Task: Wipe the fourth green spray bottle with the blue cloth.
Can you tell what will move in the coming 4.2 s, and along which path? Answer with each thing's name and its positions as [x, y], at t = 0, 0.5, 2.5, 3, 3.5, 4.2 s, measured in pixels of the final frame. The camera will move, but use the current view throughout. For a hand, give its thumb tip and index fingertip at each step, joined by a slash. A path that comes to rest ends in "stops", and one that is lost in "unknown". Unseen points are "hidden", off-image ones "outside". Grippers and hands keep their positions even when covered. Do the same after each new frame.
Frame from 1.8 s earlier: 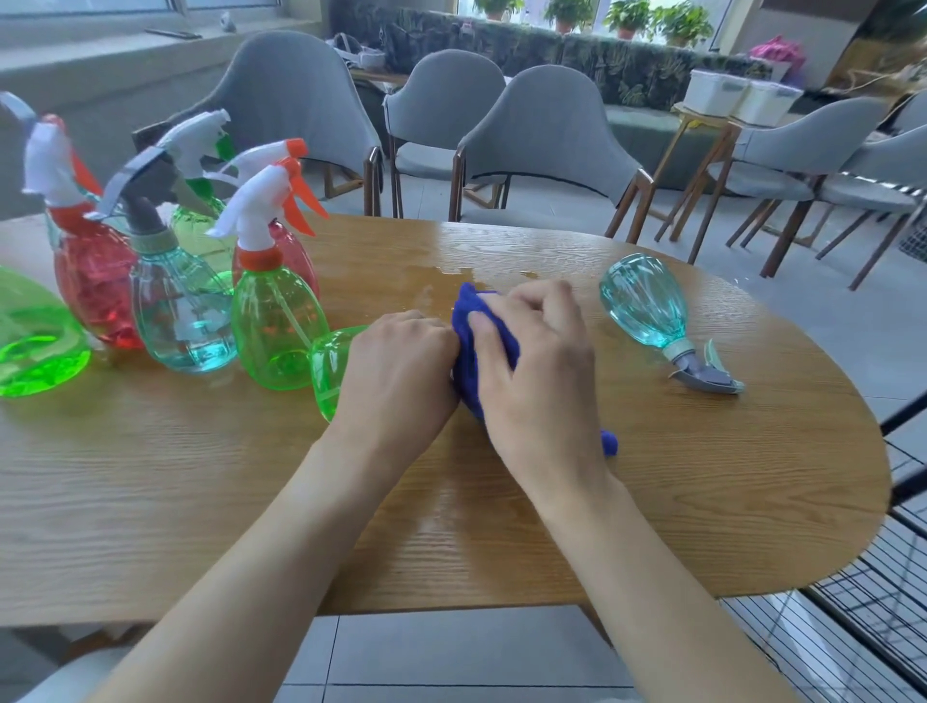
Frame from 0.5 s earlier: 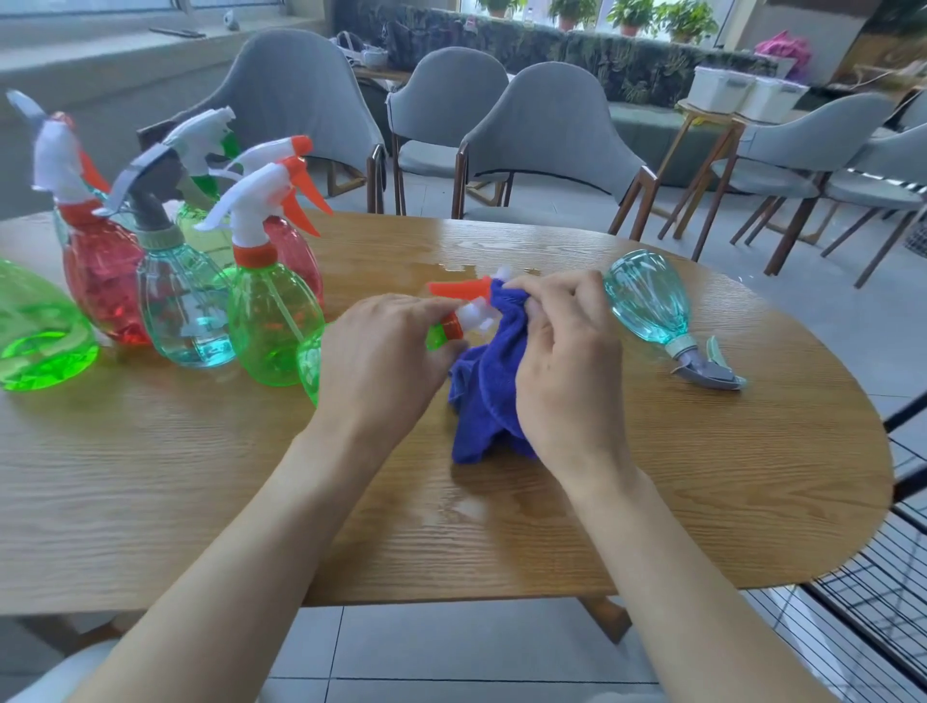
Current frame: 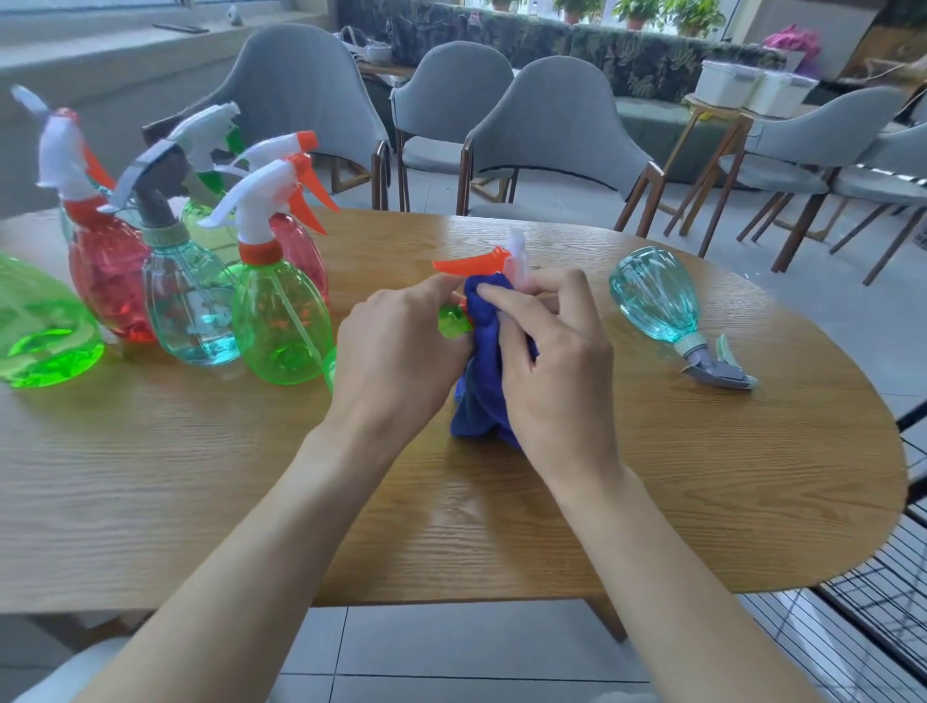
green spray bottle with white and orange trigger: [450, 320] [443, 358] hidden hidden [462, 302] [407, 263]
blue cloth: [485, 370] [481, 351] [502, 410] [444, 363] [519, 383] [468, 334]
left hand: [470, 326]/[474, 279] [459, 265]/[464, 269] unknown
right hand: [507, 307]/[496, 279] [488, 314]/[480, 276] [467, 367]/[513, 258] [454, 323]/[435, 260] [512, 267]/[479, 265] [441, 348]/[469, 252]

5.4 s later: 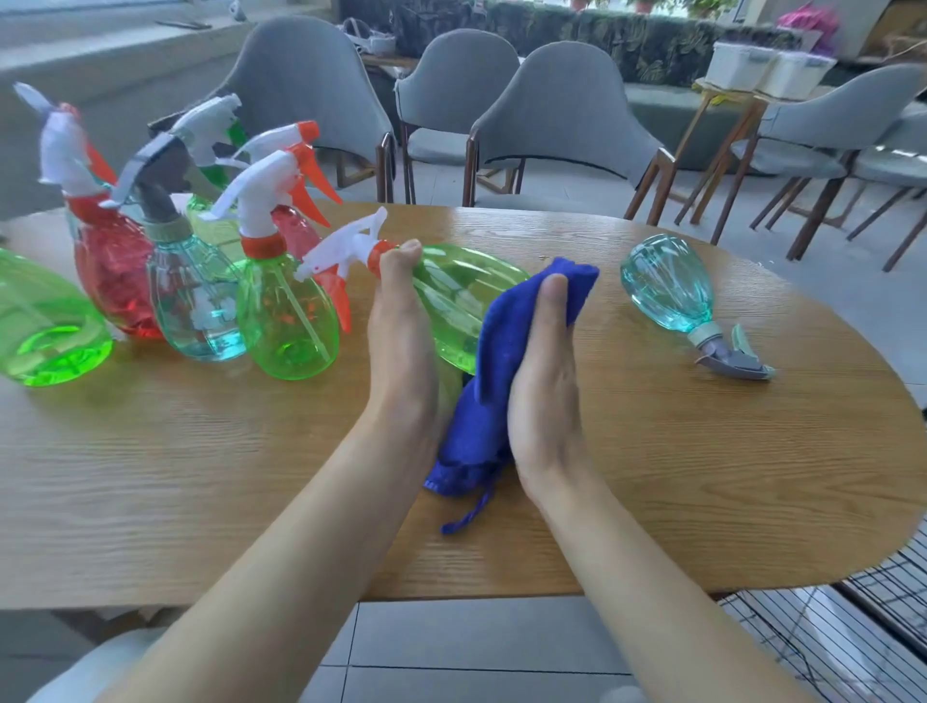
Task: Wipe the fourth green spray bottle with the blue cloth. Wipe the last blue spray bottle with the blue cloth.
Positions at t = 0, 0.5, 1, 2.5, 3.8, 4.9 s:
green spray bottle with white and orange trigger: hidden [463, 294] [463, 267] [456, 284] [410, 257] [410, 257]
blue cloth: [492, 377] [488, 397] [483, 415] [503, 418] [542, 364] [664, 392]

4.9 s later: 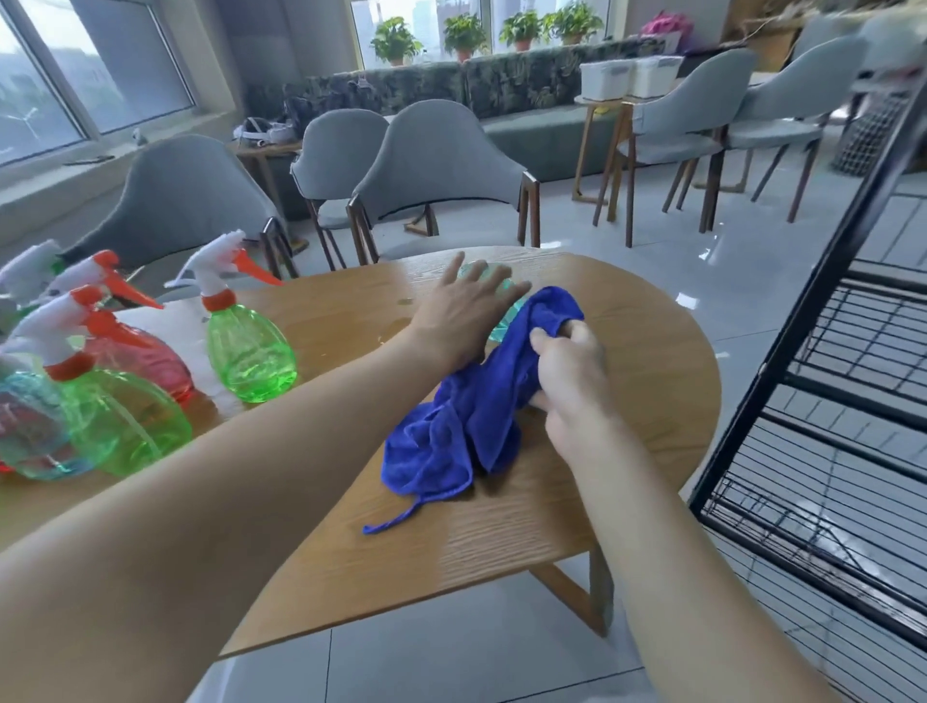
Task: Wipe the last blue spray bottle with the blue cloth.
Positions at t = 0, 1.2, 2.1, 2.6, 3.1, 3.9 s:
blue cloth: [478, 403] [417, 385] [303, 385] [344, 376] [360, 381] [345, 387]
blue spray bottle with gray trigger: [505, 322] [324, 388] [246, 373] [307, 383] [311, 371] [302, 388]
left hand: [475, 335]/[523, 278] [317, 367]/[345, 371] [244, 330]/[281, 335] [276, 353]/[301, 332] [293, 367]/[302, 325] [261, 347]/[313, 342]
right hand: [533, 330]/[531, 322] [435, 310]/[426, 297] [276, 337]/[300, 294] [326, 311]/[311, 320] [335, 317]/[323, 330] [322, 317]/[309, 337]

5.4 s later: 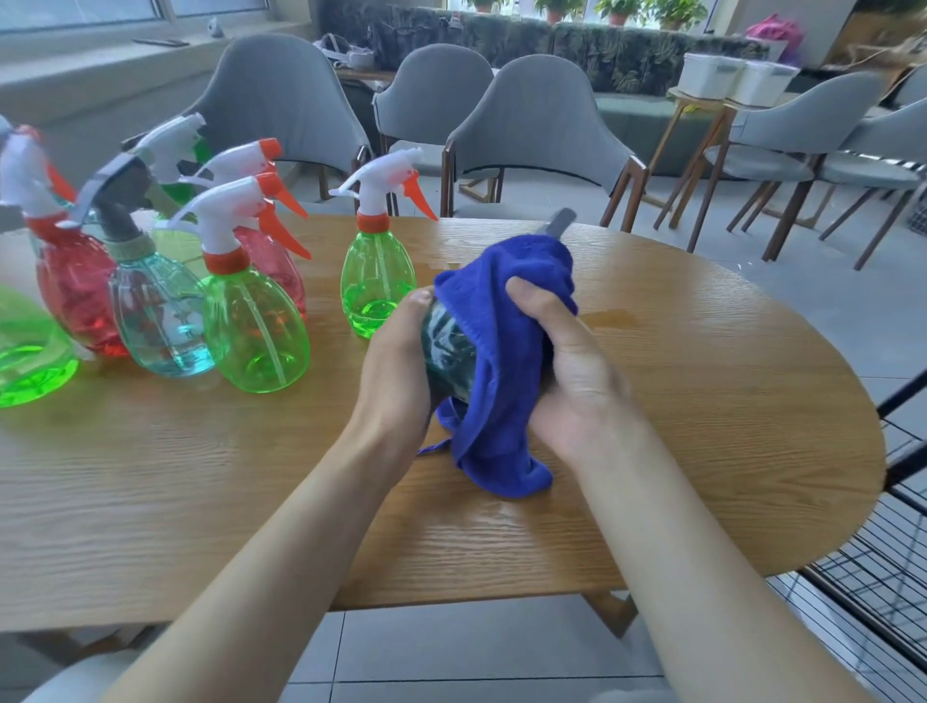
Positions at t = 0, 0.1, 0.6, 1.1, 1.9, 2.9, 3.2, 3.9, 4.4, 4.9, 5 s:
blue cloth: [504, 355] [476, 361] [543, 344] [555, 376] [522, 348] [544, 364] [541, 367] [546, 370] [541, 383] [527, 422] [526, 420]
blue spray bottle with gray trigger: [456, 345] [504, 289] [473, 318] [503, 345] [460, 312] [478, 349] [470, 347] [487, 344] [494, 351] stops
left hand: [430, 296]/[467, 305] [431, 298]/[455, 315] [446, 316]/[498, 298] [451, 319]/[502, 338] [457, 266]/[463, 292] [506, 345]/[485, 319] [500, 347]/[476, 315] [514, 375]/[486, 298] [518, 387]/[496, 299] [526, 383]/[502, 299] [525, 379]/[499, 296]
right hand: [500, 291]/[484, 286] [483, 307]/[473, 287] [524, 294]/[489, 296] [556, 287]/[503, 303] [554, 277]/[512, 288] [570, 260]/[558, 285] [597, 278]/[552, 294] [562, 248]/[538, 282] [580, 266]/[543, 296] [543, 275]/[541, 309] [541, 277]/[535, 302]

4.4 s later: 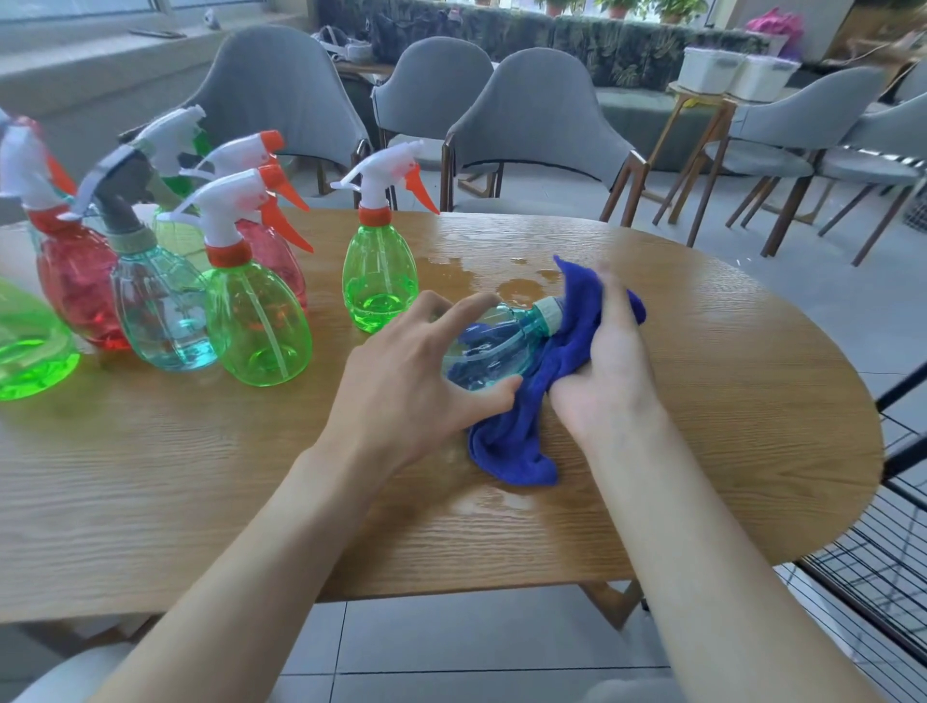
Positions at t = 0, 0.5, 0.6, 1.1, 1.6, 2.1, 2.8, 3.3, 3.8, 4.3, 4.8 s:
blue cloth: [542, 377] [528, 415] [527, 413] [529, 366] [543, 367] [537, 376] [529, 365] [540, 359] [528, 357] [532, 356] [517, 364]
blue spray bottle with gray trigger: [495, 345] [502, 346] [499, 343] [472, 321] [471, 337] [470, 344] [451, 335] [464, 340] [461, 334] [467, 339] [459, 335]
left hand: [520, 381]/[498, 293] [528, 376]/[504, 293] [526, 373]/[500, 290] [503, 338]/[470, 273] [494, 368]/[479, 293] [486, 380]/[480, 297] [474, 354]/[462, 288] [472, 339]/[469, 300] [469, 319]/[462, 285] [467, 321]/[480, 295] [462, 309]/[472, 302]
right hand: [581, 260]/[544, 290] [544, 269]/[542, 302] [542, 271]/[537, 296] [545, 273]/[528, 276] [588, 252]/[552, 265] [596, 281]/[560, 289] [588, 261]/[543, 274] [583, 257]/[562, 284] [554, 261]/[544, 283] [569, 259]/[515, 276] [501, 289]/[495, 283]

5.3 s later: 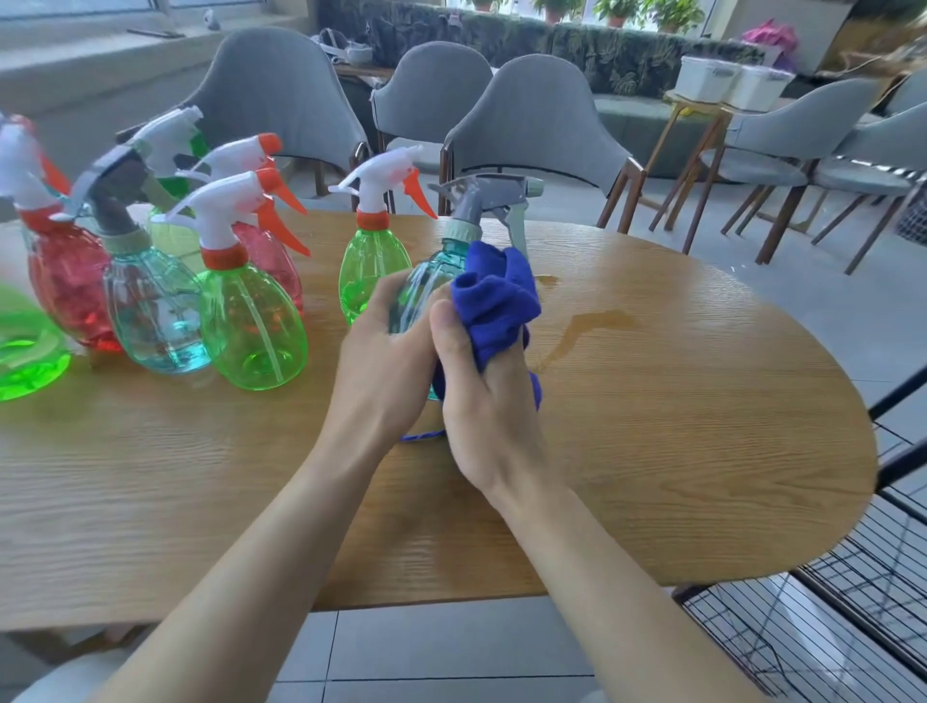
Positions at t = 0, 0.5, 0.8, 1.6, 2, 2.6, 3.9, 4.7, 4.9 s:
blue cloth: [494, 307] [493, 371] [498, 317] [489, 376] [467, 370] [483, 421] [487, 376] [481, 379] [478, 326]
blue spray bottle with gray trigger: [432, 283] [461, 327] [463, 275] [462, 315] [457, 268] [505, 309] [445, 268] [461, 264] [458, 263]
left hand: [451, 284]/[446, 271] [459, 288]/[466, 282] [428, 276]/[451, 299] [423, 259]/[451, 301] [392, 243]/[443, 289] [433, 294]/[472, 326] [466, 255]/[449, 246] [430, 251]/[448, 280] [442, 208]/[443, 224]
right hand: [445, 293]/[457, 252] [508, 255]/[475, 321] [436, 298]/[426, 308] [498, 260]/[433, 290] [418, 318]/[416, 308] [556, 276]/[494, 282] [492, 276]/[446, 279] [448, 297]/[458, 314] [414, 316]/[470, 290]

